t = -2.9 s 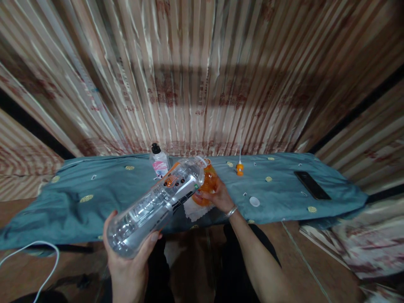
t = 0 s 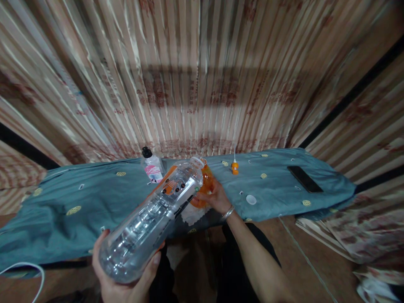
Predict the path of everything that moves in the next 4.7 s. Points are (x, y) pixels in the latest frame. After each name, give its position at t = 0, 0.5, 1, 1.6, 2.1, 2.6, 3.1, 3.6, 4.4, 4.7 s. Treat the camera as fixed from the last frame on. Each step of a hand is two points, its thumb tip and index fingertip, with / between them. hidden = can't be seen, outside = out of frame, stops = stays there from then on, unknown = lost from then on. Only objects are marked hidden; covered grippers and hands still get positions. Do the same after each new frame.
large clear plastic bottle: (153, 220) (159, 216) (161, 213) (155, 217) (156, 219) (159, 219) (161, 221) stops
left hand: (160, 247)/(103, 230) (162, 242)/(117, 224) (161, 236)/(132, 221) (157, 241)/(117, 224) (156, 243)/(105, 230) (160, 245)/(120, 232) (163, 244)/(129, 231) (162, 245)/(130, 228) (164, 249)/(132, 227) (160, 247)/(128, 230)

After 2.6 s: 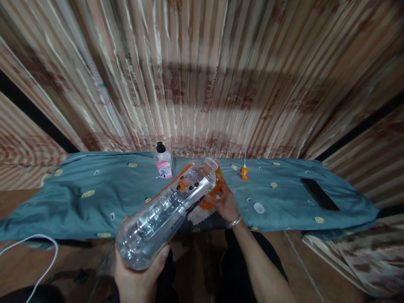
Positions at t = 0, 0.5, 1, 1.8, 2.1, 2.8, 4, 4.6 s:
left hand: (167, 239)/(130, 220) (170, 239)/(138, 221) (169, 240)/(140, 218) (170, 243)/(142, 217) (167, 241)/(137, 219) (168, 242)/(141, 219) (170, 244)/(142, 220) (172, 239)/(144, 217)

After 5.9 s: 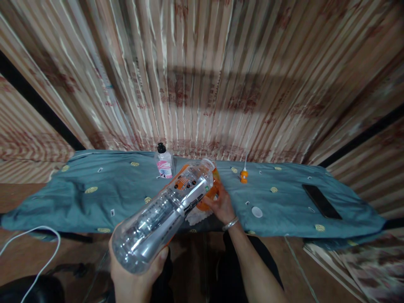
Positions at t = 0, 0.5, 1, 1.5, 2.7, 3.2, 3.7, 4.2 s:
left hand: (167, 236)/(139, 214) (165, 240)/(134, 218) (165, 241)/(134, 220) (161, 242)/(132, 220) (163, 242)/(130, 222) (161, 240)/(125, 218) stops

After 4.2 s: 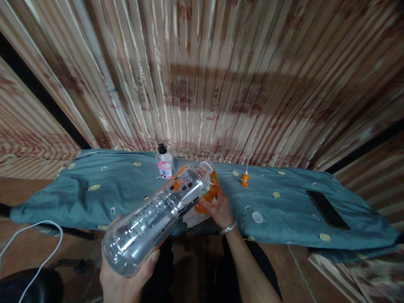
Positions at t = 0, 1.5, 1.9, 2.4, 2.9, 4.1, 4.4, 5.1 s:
left hand: (158, 240)/(124, 218) (163, 239)/(141, 219) (159, 243)/(134, 222) (158, 241)/(133, 222) (161, 241)/(137, 219) (158, 244)/(128, 224) (160, 241)/(127, 222) (160, 242)/(129, 220)

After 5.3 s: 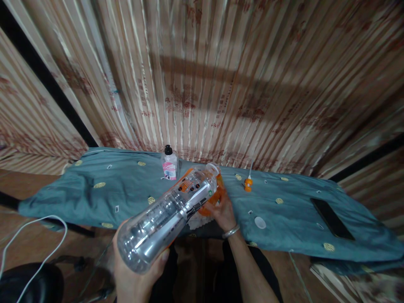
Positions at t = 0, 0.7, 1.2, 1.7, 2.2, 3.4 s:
right hand: (202, 199)/(212, 181) (216, 188)/(214, 176) (201, 197)/(214, 175) stops

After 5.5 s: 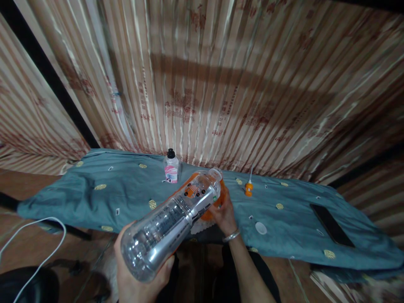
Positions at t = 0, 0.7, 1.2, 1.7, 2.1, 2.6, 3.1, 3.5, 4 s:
left hand: (171, 248)/(142, 228) (164, 245)/(132, 223) (170, 243)/(138, 226) (167, 247)/(138, 224) (170, 245)/(139, 222) (169, 247)/(142, 225) (169, 247)/(139, 223) (167, 246)/(135, 221) (171, 245)/(143, 223)

